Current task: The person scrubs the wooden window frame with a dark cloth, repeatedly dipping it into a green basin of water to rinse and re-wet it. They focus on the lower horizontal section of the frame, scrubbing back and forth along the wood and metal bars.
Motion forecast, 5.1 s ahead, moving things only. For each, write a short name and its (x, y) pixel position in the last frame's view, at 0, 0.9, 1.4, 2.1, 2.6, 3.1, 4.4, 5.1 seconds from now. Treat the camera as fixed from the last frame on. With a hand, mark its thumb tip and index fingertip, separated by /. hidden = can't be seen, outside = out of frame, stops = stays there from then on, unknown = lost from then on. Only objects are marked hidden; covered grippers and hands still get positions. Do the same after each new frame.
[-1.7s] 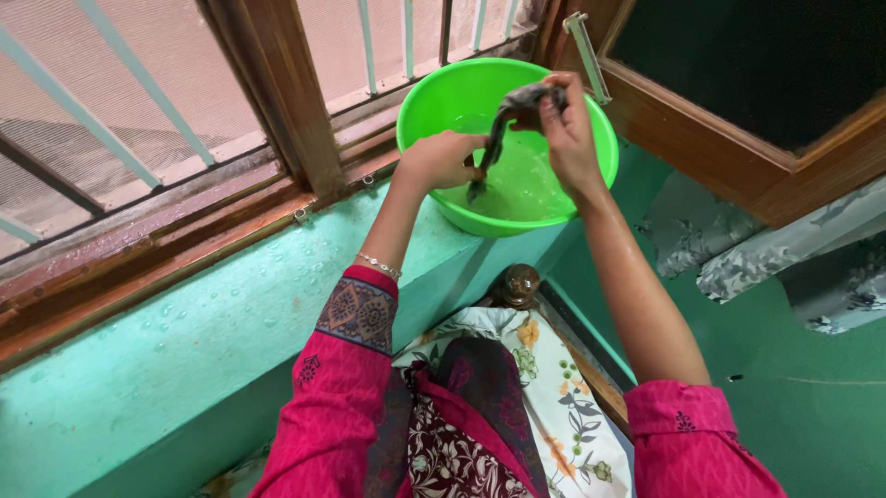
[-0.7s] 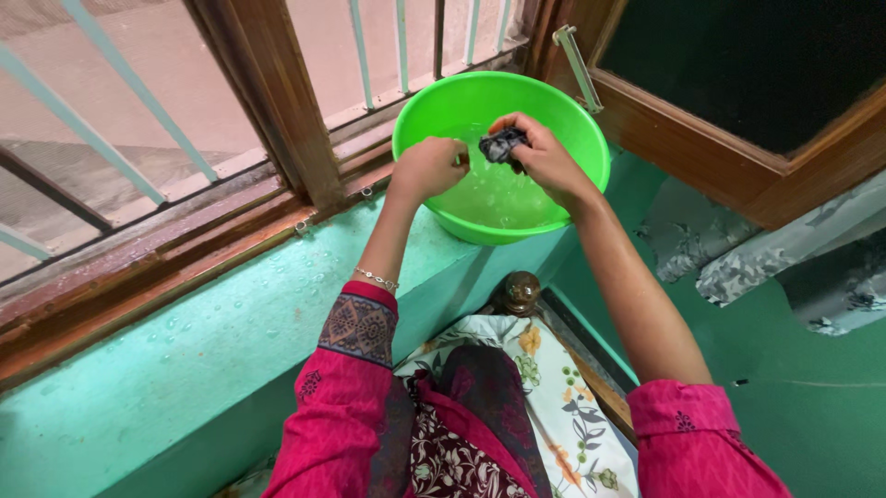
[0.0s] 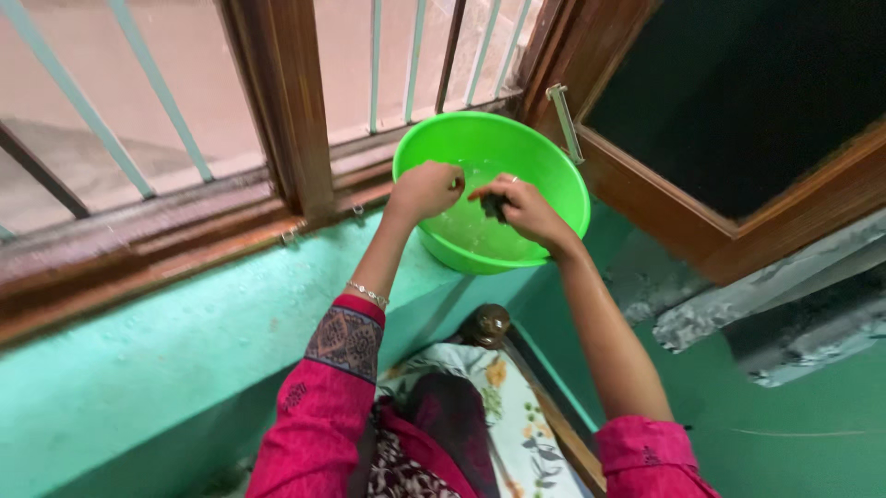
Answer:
dark grey cloth: (493, 205) hidden hidden (507, 164) (314, 230) (272, 158) (243, 173) (236, 166)
left hand: (460, 192)/(463, 189) (463, 204)/(469, 196) (462, 195)/(468, 188) (427, 166)/(442, 158) (169, 243)/(181, 232) (155, 246)/(160, 229) (186, 270)/(187, 258) (178, 265)/(177, 264)
right hand: (502, 207)/(473, 196) (508, 175)/(504, 161) (513, 159)/(509, 146) (500, 166)/(498, 141) (319, 210)/(309, 196) (276, 172)/(269, 142) (258, 173)/(253, 166) (242, 160)/(242, 139)

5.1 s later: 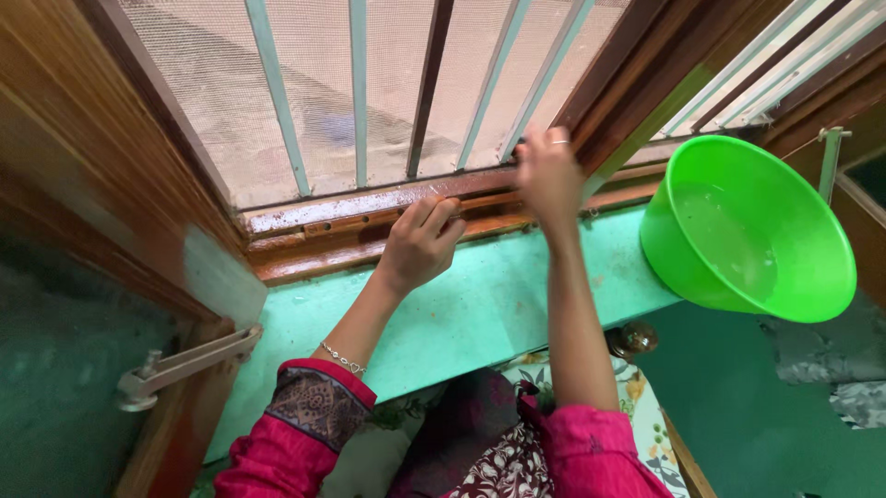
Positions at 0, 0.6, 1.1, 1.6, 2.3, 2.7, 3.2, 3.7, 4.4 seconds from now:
dark grey cloth: (519, 149) (539, 174) (554, 192) (550, 184) (513, 201) (531, 174) (555, 137) (538, 153) (524, 146)
right hand: (529, 147)/(535, 126) (517, 162)/(512, 145) (576, 190)/(562, 167) (547, 186)/(555, 162) (537, 198)/(526, 176) (527, 168)/(519, 144) (568, 168)/(559, 139) (539, 191)/(540, 157) (528, 164)/(530, 137)

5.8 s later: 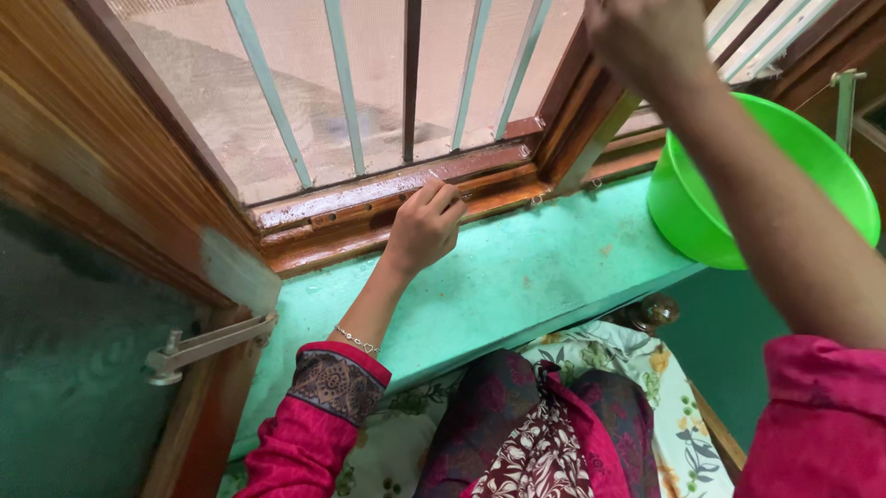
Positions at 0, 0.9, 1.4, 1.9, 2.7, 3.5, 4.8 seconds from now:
dark grey cloth: hidden hidden (541, 117) hidden hidden (505, 133) (527, 150)

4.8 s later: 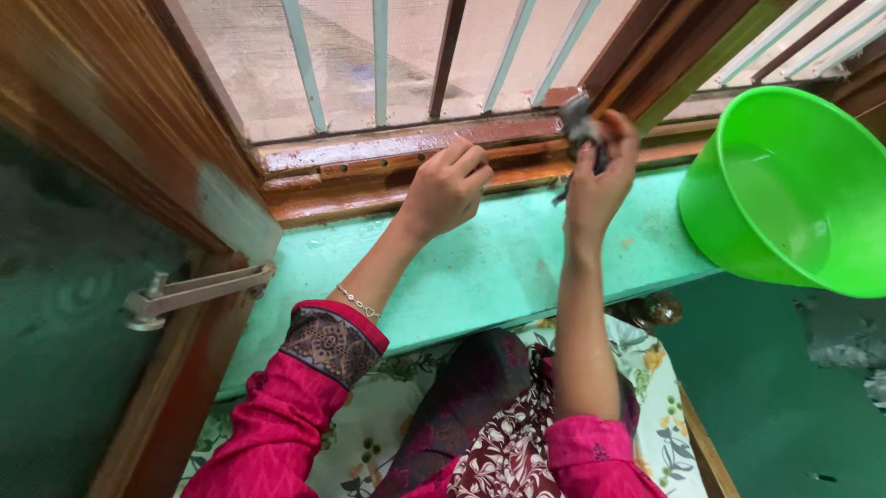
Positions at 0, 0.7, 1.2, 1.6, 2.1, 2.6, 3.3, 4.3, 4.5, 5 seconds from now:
dark grey cloth: (581, 131) (515, 90) (516, 86) (516, 120) (488, 92) (487, 94) (525, 121) (501, 111) (540, 116) (477, 145)
left hand: (478, 182)/(481, 180) (477, 177)/(477, 176) (474, 173)/(473, 173) (473, 169)/(475, 168) (469, 169)/(472, 167) (467, 171)/(469, 171) (465, 170)/(469, 169) (466, 165)/(468, 163) (466, 160)/(466, 161) (459, 154)/(457, 155)
right hand: (585, 137)/(596, 104) (521, 121)/(526, 75) (519, 129)/(514, 85) (526, 129)/(524, 99) (507, 144)/(506, 91) (503, 117)/(499, 91) (533, 138)/(527, 108) (514, 129)/(504, 104) (550, 118)/(533, 95) (491, 145)/(487, 132)

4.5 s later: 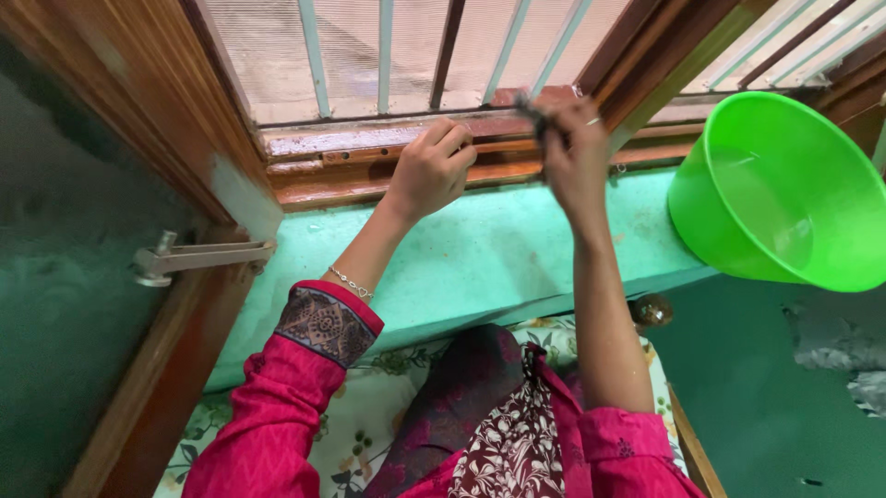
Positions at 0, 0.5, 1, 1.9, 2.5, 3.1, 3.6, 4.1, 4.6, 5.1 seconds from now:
dark grey cloth: (537, 119) (476, 145) (464, 97) (481, 96) (477, 96) (474, 97) (470, 112) (512, 170) (493, 122) (453, 95)
left hand: (465, 159)/(466, 159) (460, 152)/(458, 152) (436, 141)/(437, 141) (417, 113)/(416, 121) (430, 120)/(432, 122) (432, 128)/(431, 131) (427, 129)/(430, 131) (422, 124)/(423, 131) stops
right hand: (546, 121)/(532, 98) (489, 145)/(486, 133) (465, 100)/(471, 92) (496, 118)/(502, 89) (475, 108)/(471, 113) (480, 106)/(488, 108) (478, 126)/(479, 109) (512, 165)/(513, 138) (491, 129)/(498, 101) (464, 112)/(468, 73)

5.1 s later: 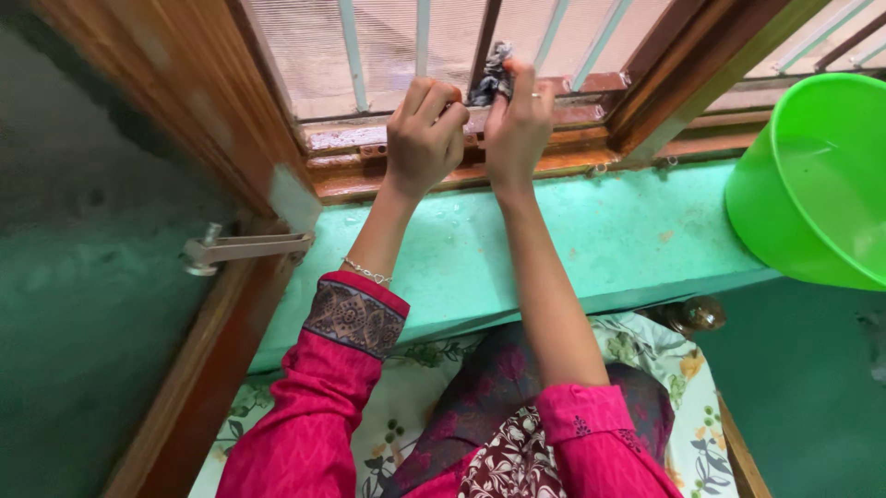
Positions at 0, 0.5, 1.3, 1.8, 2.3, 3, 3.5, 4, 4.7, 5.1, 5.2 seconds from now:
dark grey cloth: (491, 77) (480, 96) (480, 80) (542, 116) (523, 68) (594, 71) (525, 73) (574, 109) (481, 79) (477, 84) (473, 88)
right hand: (503, 96)/(508, 53) (483, 107)/(490, 54) (491, 96)/(491, 59) (551, 127)/(563, 88) (543, 94)/(546, 50) (583, 94)/(599, 57) (549, 95)/(542, 58) (610, 121)/(602, 95) (451, 98)/(465, 56) (456, 97)/(475, 60) (458, 98)/(478, 59)

